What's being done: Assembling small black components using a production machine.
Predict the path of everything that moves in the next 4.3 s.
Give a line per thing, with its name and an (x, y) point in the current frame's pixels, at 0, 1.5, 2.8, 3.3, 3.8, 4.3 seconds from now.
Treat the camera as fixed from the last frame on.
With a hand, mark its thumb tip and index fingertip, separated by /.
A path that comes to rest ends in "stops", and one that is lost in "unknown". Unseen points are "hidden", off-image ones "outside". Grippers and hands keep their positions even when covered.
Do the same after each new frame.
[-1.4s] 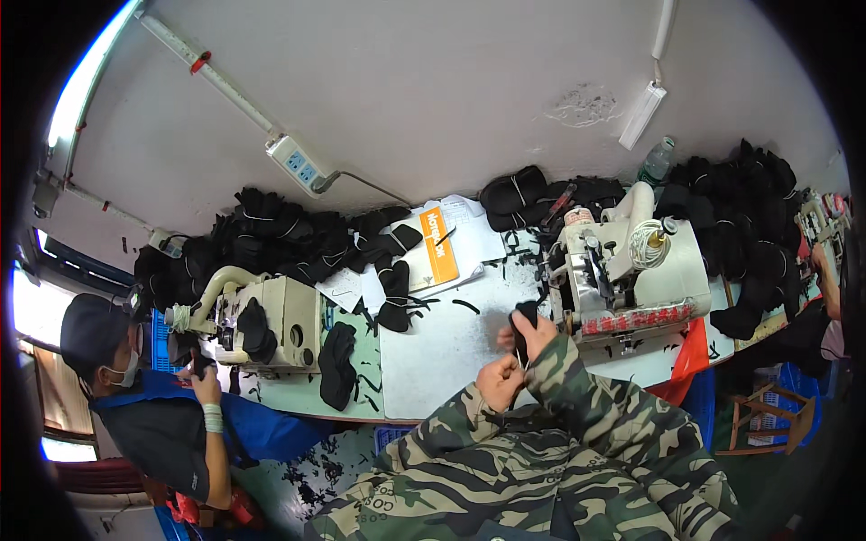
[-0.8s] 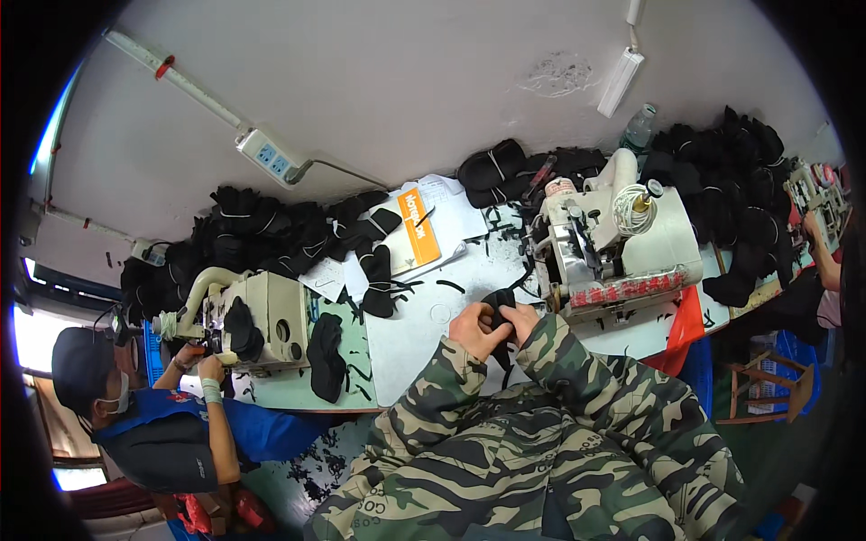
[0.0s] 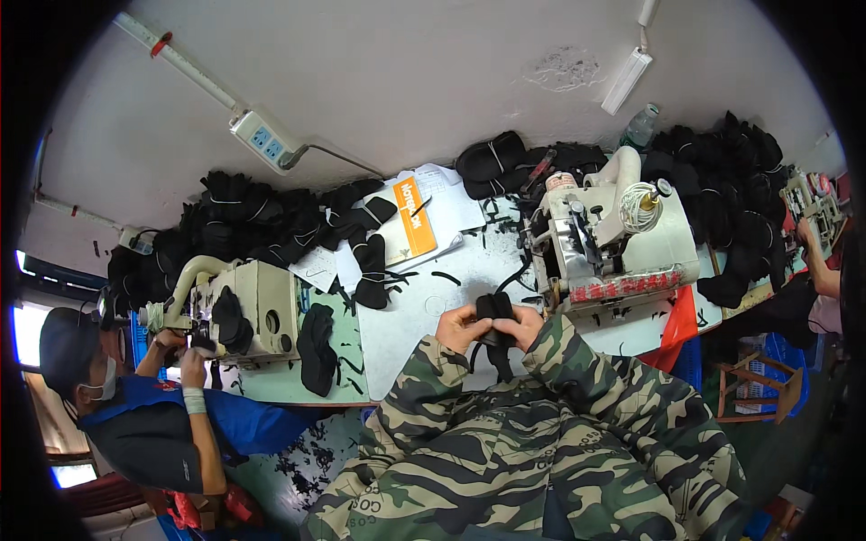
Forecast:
stack of black fabric pieces: (495, 322) (631, 291) (648, 277) (623, 290) (627, 268) (617, 285)
left hand: (487, 325)/(487, 317) (578, 271)/(564, 271) (585, 301)/(578, 282) (566, 290)/(563, 295) (560, 272)/(555, 277) (569, 292)/(559, 288)
right hand: (497, 322)/(489, 315) (586, 300)/(578, 308) (588, 309)/(576, 308) (587, 307)/(585, 320) (618, 274)/(615, 263) (661, 250)/(658, 239)

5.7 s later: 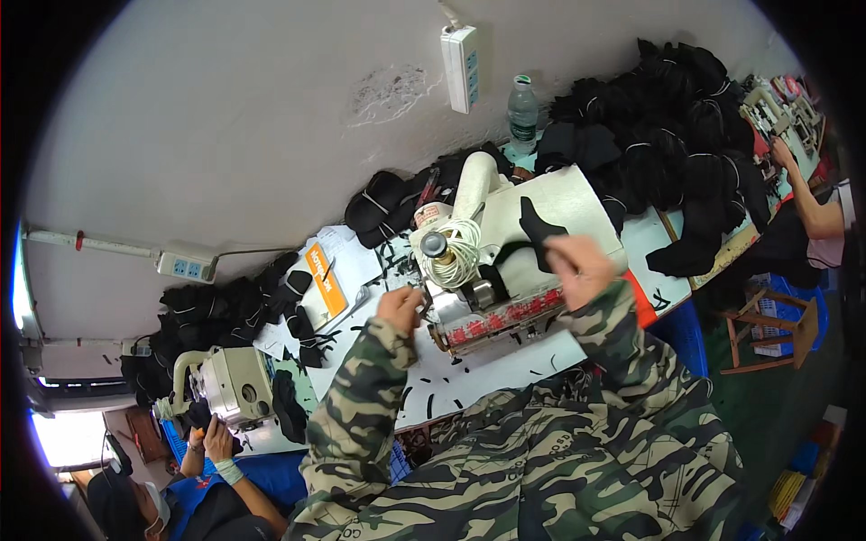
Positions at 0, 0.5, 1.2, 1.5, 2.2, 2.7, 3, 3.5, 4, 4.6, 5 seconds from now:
stack of black fabric pieces: (539, 241) (567, 228) stops
small stack of black fabric pieces: hidden hidden (384, 376) (386, 370) (471, 354) (463, 336) (460, 324) (460, 324) (459, 351) (468, 319) (465, 315)
left hand: (422, 295)/(421, 308) (403, 255)/(396, 245) (371, 358)/(347, 349) (390, 370)/(375, 360) (470, 333)/(468, 329) (456, 314)/(461, 321) (449, 311)/(450, 313) (447, 306)/(452, 293) (465, 328)/(464, 337) (458, 305)/(461, 301) (452, 305)/(449, 308)
right hand: (553, 262)/(550, 245) (446, 342)/(431, 323) (552, 279)/(548, 251) (505, 342)/(503, 322) (480, 342)/(479, 337) (484, 320)/(490, 310) (492, 306)/(498, 293) (532, 260)/(524, 245) (483, 329)/(482, 322) (499, 307)/(504, 291) (499, 301)/(500, 284)

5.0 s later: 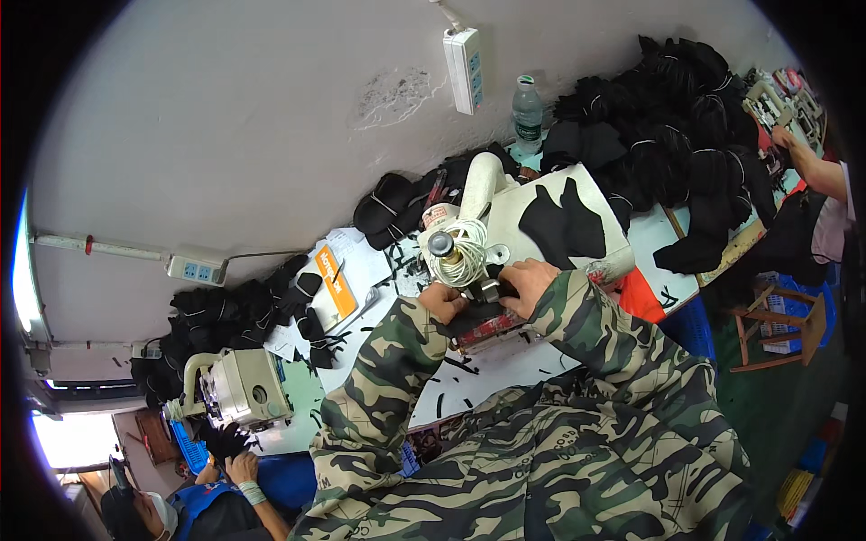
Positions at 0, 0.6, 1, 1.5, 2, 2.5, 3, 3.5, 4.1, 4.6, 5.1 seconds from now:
stack of black fabric pieces: (578, 226) (578, 226) (578, 226) (578, 226) (578, 226) (578, 226) (578, 226) (578, 226) (570, 219) (589, 299) (596, 293)
small stack of black fabric pieces: (475, 314) (539, 220) (546, 228) (496, 339) (487, 335) (499, 326) (495, 313) (510, 313) (519, 301) hidden hidden
left hand: (463, 304)/(459, 308) (473, 312)/(474, 315) (499, 334)/(498, 323) (470, 344)/(477, 351) (465, 315)/(459, 314) (472, 321)/(481, 328) (461, 312)/(462, 317) (473, 303)/(473, 310) (530, 324)/(543, 317) (570, 331)/(560, 328) (582, 313)/(580, 291)
right hand: (508, 300)/(509, 283) (551, 248)/(547, 239) (565, 256)/(561, 246) (513, 342)/(513, 341) (507, 331)/(507, 330) (512, 340)/(509, 336) (507, 326)/(505, 325) (513, 340)/(506, 338) (580, 251)/(585, 222) (607, 314)/(596, 307) (592, 309)/(580, 293)

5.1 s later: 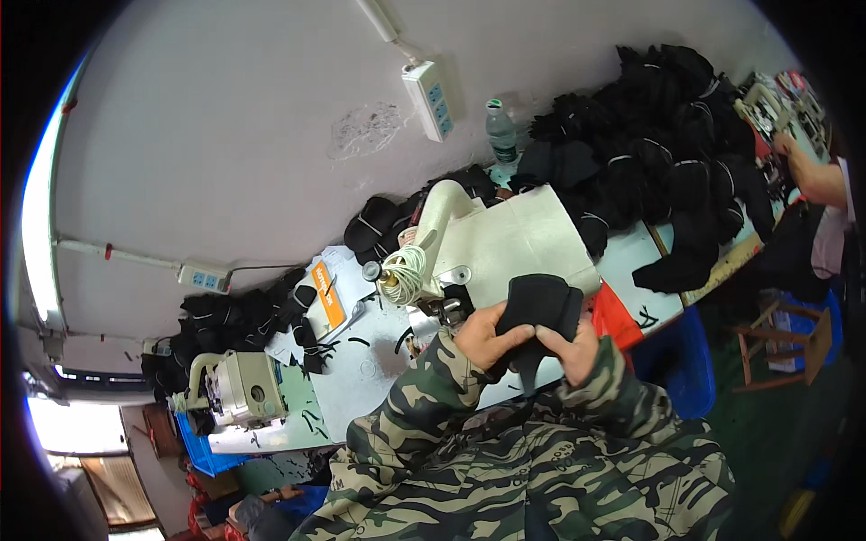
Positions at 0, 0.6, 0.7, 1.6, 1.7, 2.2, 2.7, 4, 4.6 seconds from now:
stack of black fabric pieces: (539, 314) (507, 337) (486, 384) (510, 380) (588, 373) (600, 364) hidden hidden hidden
bundle of black fabric pieces: hidden hidden hidden hidden hidden hidden hidden (367, 365) (372, 428)
white elastic band: hidden hidden hidden (529, 403) (563, 394) (599, 364) hidden hidden hidden
left hand: (531, 333)/(533, 310) (376, 365)/(374, 362) (379, 366)/(376, 365) (524, 447)/(525, 442) (510, 403)/(508, 407) (537, 395)/(538, 372) (433, 398)/(423, 386) (374, 377)/(372, 365) (373, 342)/(373, 345)
right hand: (542, 329)/(534, 313) (526, 338)/(525, 326) (502, 380)/(499, 367) (515, 379)/(517, 367) (586, 370)/(577, 363) (605, 364)/(609, 356) (594, 334)/(599, 328) (384, 373)/(385, 373) (389, 429)/(393, 416)

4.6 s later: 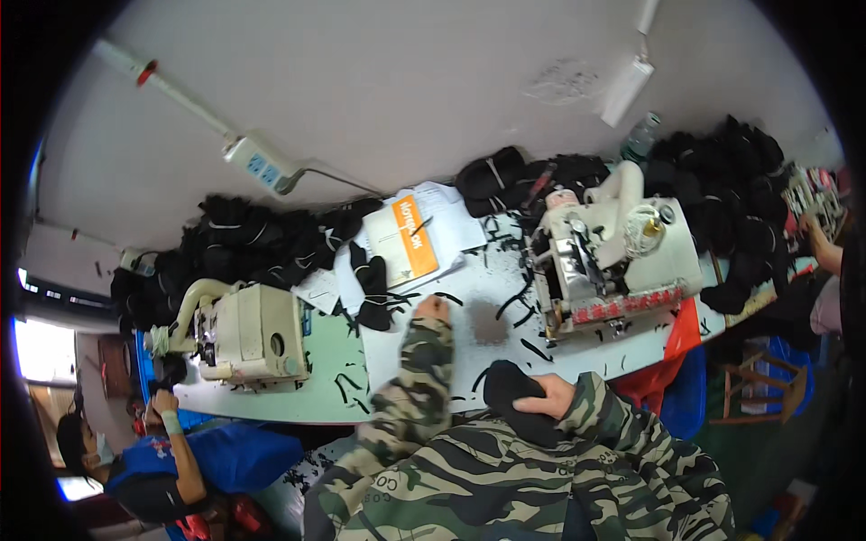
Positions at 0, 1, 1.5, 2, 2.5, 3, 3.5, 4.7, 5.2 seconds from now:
bundle of black fabric pieces: (517, 399) (490, 349) (469, 362) (502, 329) (502, 329) (502, 329) (500, 337) (558, 362) (592, 339)
small stack of black fabric pieces: hidden hidden hidden (443, 361) (439, 365) (446, 358) (450, 357) (460, 340) (460, 340)
left hand: (447, 303)/(443, 308) (489, 342)/(489, 334) (477, 361)/(465, 356) (441, 351)/(446, 353) (420, 355)/(428, 362) (443, 353)/(448, 365) (437, 346)/(439, 356) (533, 348)/(535, 340) (563, 306)/(558, 305)
right hand: (518, 403)/(509, 389) (501, 354)/(512, 346) (485, 365)/(486, 353) (456, 388)/(455, 348) (473, 355)/(475, 345) (454, 378)/(463, 378) (510, 338)/(509, 342) (550, 365)/(552, 352) (585, 329)/(577, 339)

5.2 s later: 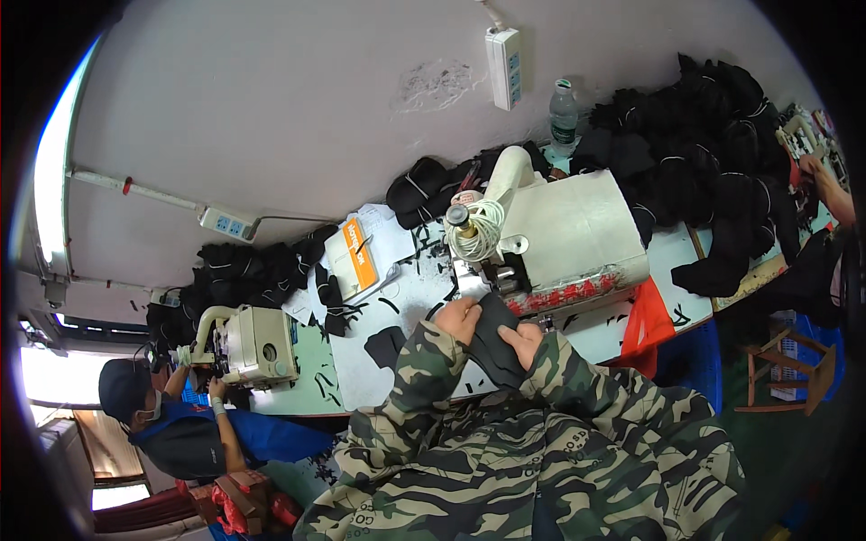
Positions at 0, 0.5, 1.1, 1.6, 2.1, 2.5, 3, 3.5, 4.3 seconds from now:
bundle of black fabric pieces: (495, 339) (491, 330) (508, 321) (507, 320) (517, 316) (514, 320) (514, 316) (524, 310) (565, 235)
left hand: (477, 307)/(478, 305) (493, 289)/(486, 286) (482, 302)/(483, 300) (488, 290)/(482, 286) (482, 297)/(480, 300) (491, 288)/(485, 280) (479, 297)/(476, 300) (492, 287)/(488, 288) (563, 247)/(530, 206)
right hand: (501, 329)/(502, 338) (492, 318)/(486, 331) (512, 321)/(511, 326) (506, 315)/(506, 316) (516, 327)/(520, 316) (511, 330)/(510, 319) (513, 328)/(512, 319) (519, 321)/(513, 317) (583, 246)/(584, 227)

